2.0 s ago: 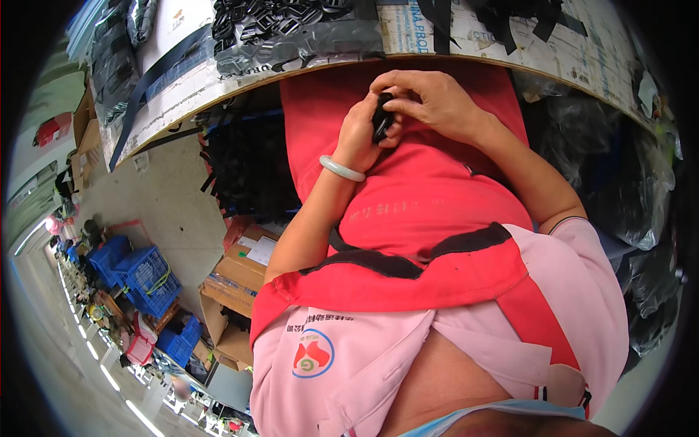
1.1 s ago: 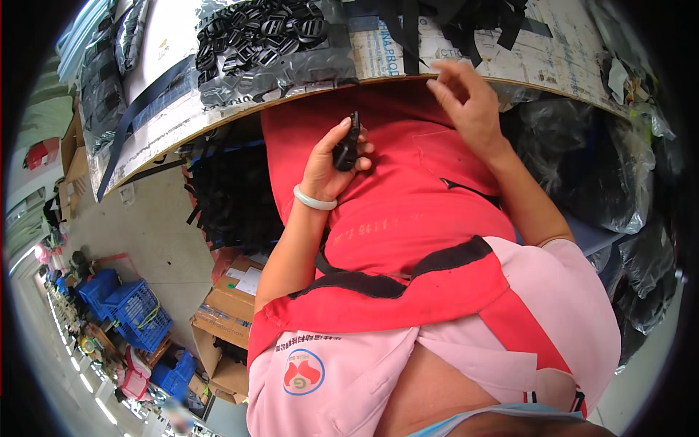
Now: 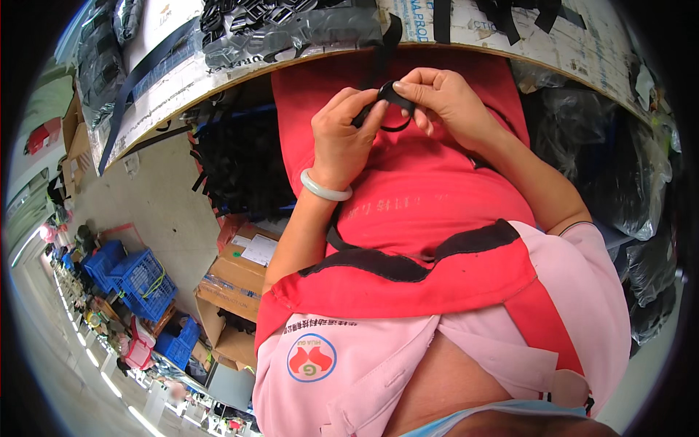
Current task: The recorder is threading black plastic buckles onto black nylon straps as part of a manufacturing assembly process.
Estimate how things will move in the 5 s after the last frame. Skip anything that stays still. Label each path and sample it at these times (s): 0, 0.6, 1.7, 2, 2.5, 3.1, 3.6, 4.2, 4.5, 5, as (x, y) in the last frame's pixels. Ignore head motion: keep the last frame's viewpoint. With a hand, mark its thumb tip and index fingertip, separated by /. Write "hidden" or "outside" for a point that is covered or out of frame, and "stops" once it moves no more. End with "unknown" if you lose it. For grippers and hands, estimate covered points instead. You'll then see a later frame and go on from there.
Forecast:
black nylon strap: (395, 98) (385, 91) (390, 101) (388, 109) (249, 159) hidden hidden hidden hidden hidden
black nylon strap: (441, 22) (441, 22) (441, 22) (441, 22) (441, 22) (441, 22) (441, 22) (385, 121) (394, 109) (394, 106)
black plastic buckle: hidden hidden hidden hidden hidden (356, 106) (336, 98) (356, 89) (353, 83) (352, 83)
left hand: (381, 104)/(378, 95) (378, 108)/(376, 96) (379, 91)/(379, 85) (376, 99)/(377, 94) (199, 193)/(200, 184) (320, 113)/(339, 107) (332, 96)/(353, 108) (355, 101)/(369, 95) (358, 97)/(366, 88) (357, 100)/(355, 86)
right hand: (399, 90)/(398, 99) (396, 78)/(386, 87) (395, 90)/(398, 83) (399, 86)/(392, 85) (371, 91)/(371, 95) (367, 97)/(367, 104) (458, 46)/(441, 23) (381, 101)/(378, 109) (387, 85)/(379, 97) (379, 78)/(373, 92)

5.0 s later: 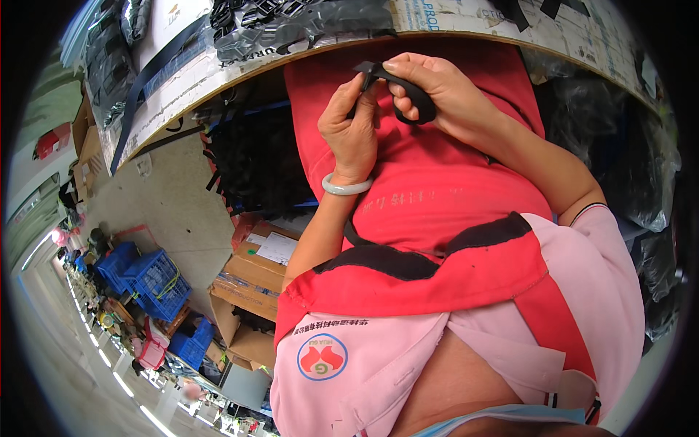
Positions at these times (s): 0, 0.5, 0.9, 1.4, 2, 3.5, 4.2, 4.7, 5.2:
black nylon strap: (411, 92) (389, 97) (392, 102) (360, 122) hidden hidden hidden hidden hidden
black nylon strap: hidden hidden hidden hidden hidden (419, 122) (365, 93) (362, 102) (361, 99)
black plastic buckle: (367, 72) (373, 87) (380, 84) (337, 146) hidden hidden hidden hidden hidden
black plastic buckle: hidden hidden hidden hidden (297, 116) (357, 118) (340, 87) (344, 92) (349, 91)
left hand: (373, 89)/(370, 75) (366, 89)/(379, 85) (371, 88)/(373, 81) (319, 144)/(327, 140) (302, 119)/(302, 109) (350, 115)/(363, 119) (337, 92)/(349, 88) (340, 99)/(340, 87) (342, 96)/(344, 86)
right hand: (395, 65)/(389, 80) (387, 91)/(384, 86) (395, 96)/(409, 103) (391, 55)/(395, 62) outside (364, 121)/(383, 127) (364, 90)/(366, 91) (366, 87)/(368, 82) (364, 82)/(367, 73)

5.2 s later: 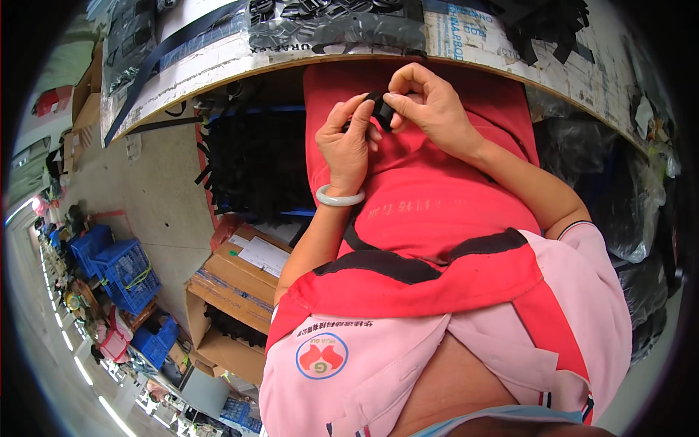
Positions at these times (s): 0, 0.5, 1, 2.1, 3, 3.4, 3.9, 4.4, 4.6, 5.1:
black nylon strap: (383, 111) (374, 132) (383, 128) hidden hidden hidden hidden hidden hidden hidden
black plastic buckle: (374, 102) (375, 119) (376, 110) hidden hidden hidden hidden hidden hidden hidden
black plastic buckle: hidden hidden hidden (208, 176) (376, 100) (380, 102) (382, 97) (384, 94) (388, 100) (385, 101)
left hand: (366, 105)/(367, 97) (365, 119)/(370, 113) (369, 110)/(372, 106) (208, 190)/(204, 181) (380, 111)/(388, 103) (380, 113)/(384, 99) (375, 105)/(375, 92) (378, 97)/(379, 88) (383, 105)/(382, 94) (380, 106)/(381, 96)
right hand: (390, 96)/(394, 89) (386, 113)/(387, 123) (387, 129)/(404, 141) (456, 24)/(434, 13) (392, 112)/(394, 123) (398, 93)/(396, 108) (395, 98)/(389, 98) (402, 108)/(410, 117) (396, 110)/(408, 121) (399, 104)/(406, 111)

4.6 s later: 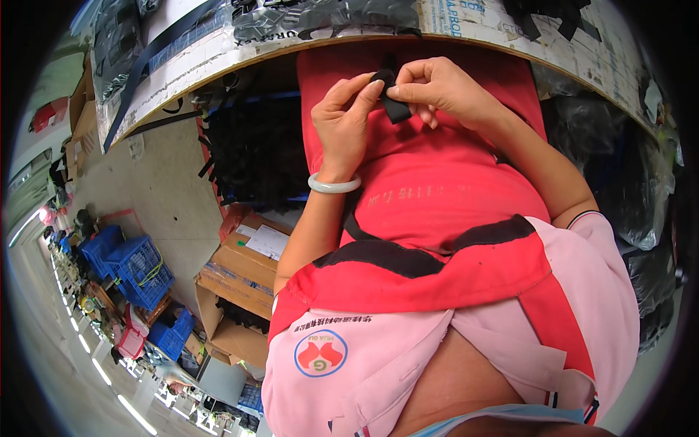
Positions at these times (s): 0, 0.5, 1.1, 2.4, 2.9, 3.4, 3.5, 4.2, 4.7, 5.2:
black nylon strap: (395, 105) (393, 97) (374, 94) hidden hidden hidden hidden hidden hidden hidden
black plastic buckle: (383, 80) (380, 81) (368, 121) hidden hidden hidden hidden hidden hidden hidden
handful of black plastic buckles: hidden hidden hidden outside outside outside outside (394, 69) (412, 105) (398, 100)
black plastic buckle: hidden hidden hidden hidden hidden hidden hidden (427, 48) (428, 79) (409, 77)
left hand: (378, 86)/(377, 75) (375, 87)/(375, 76) (356, 122)/(358, 115) outside outside outside outside (377, 25)/(422, 41) (427, 83)/(432, 70) (403, 75)/(412, 82)
right hand: (392, 90)/(406, 101) (396, 83)/(404, 91) (389, 72)/(389, 77) unknown

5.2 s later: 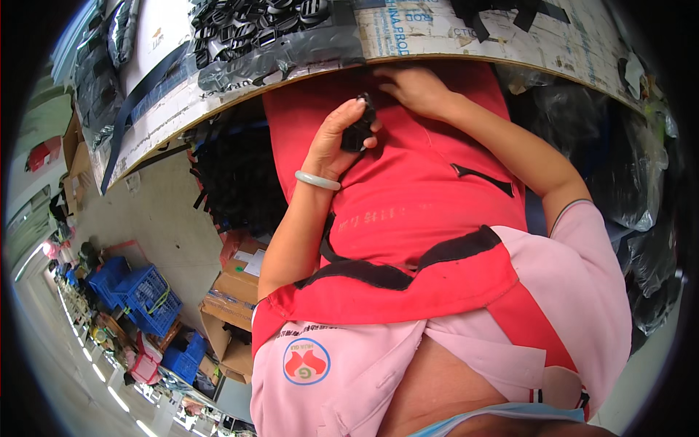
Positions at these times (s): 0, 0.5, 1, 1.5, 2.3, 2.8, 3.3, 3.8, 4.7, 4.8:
black nylon strap: hidden hidden hidden (486, 32) (409, 129) (410, 119) (400, 111) (369, 91) (259, 169) hidden
handful of black plastic buckles: (356, 129) (348, 130) (350, 132) (355, 134) (345, 112) (348, 114) (345, 124) (342, 136) (193, 240) (218, 231)
black plastic buckle: (365, 105) (349, 95) (355, 96) (362, 98) (370, 91) (370, 88) (365, 94) (350, 91) hidden hidden
left hand: (358, 104)/(368, 108) (339, 92)/(359, 94) (348, 94)/(364, 92) (355, 95)/(373, 99) (372, 102)/(371, 98) (371, 104)/(367, 94) (373, 112)/(369, 103) (348, 94)/(352, 89) (196, 216)/(198, 205) (202, 209)/(204, 196)
right hand: (380, 91)/(374, 79) (352, 72)/(355, 77) (365, 128)/(350, 113) (494, 31)/(474, 20) (390, 103)/(397, 116) (383, 91)/(384, 101) (375, 87)/(375, 90) (377, 104)/(386, 104) (359, 104)/(363, 110) (344, 132)/(347, 136)

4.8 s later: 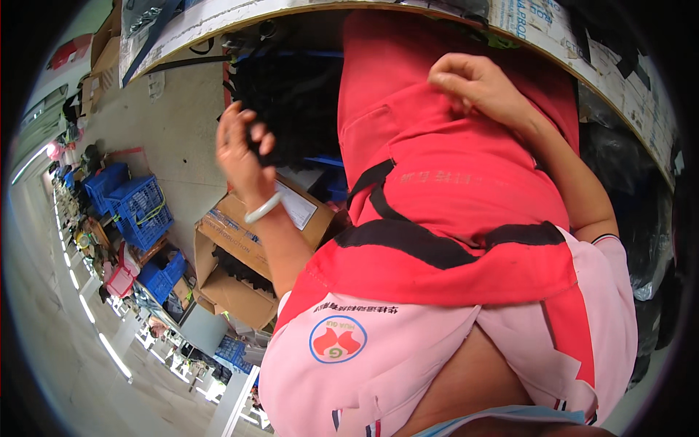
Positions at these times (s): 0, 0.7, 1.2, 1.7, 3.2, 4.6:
black nylon strap: hidden hidden hidden hidden (527, 105) (487, 67)
handful of black plastic buckles: (252, 139) (395, 87) (379, 79) (393, 78) (458, 60) hidden
black plastic buckle: hidden (427, 65) (392, 43) (411, 48) (491, 47) (482, 47)
left hand: (242, 108)/(248, 97) (398, 49)/(411, 45) (393, 45)/(397, 52) (408, 48)/(411, 56) (485, 57)/(483, 47) (478, 49)/(478, 45)
right hand: (437, 79)/(434, 85) (440, 78)/(443, 90) (553, 90)/(559, 86) (577, 114)/(577, 110) (513, 62)/(505, 73) (496, 58)/(499, 54)

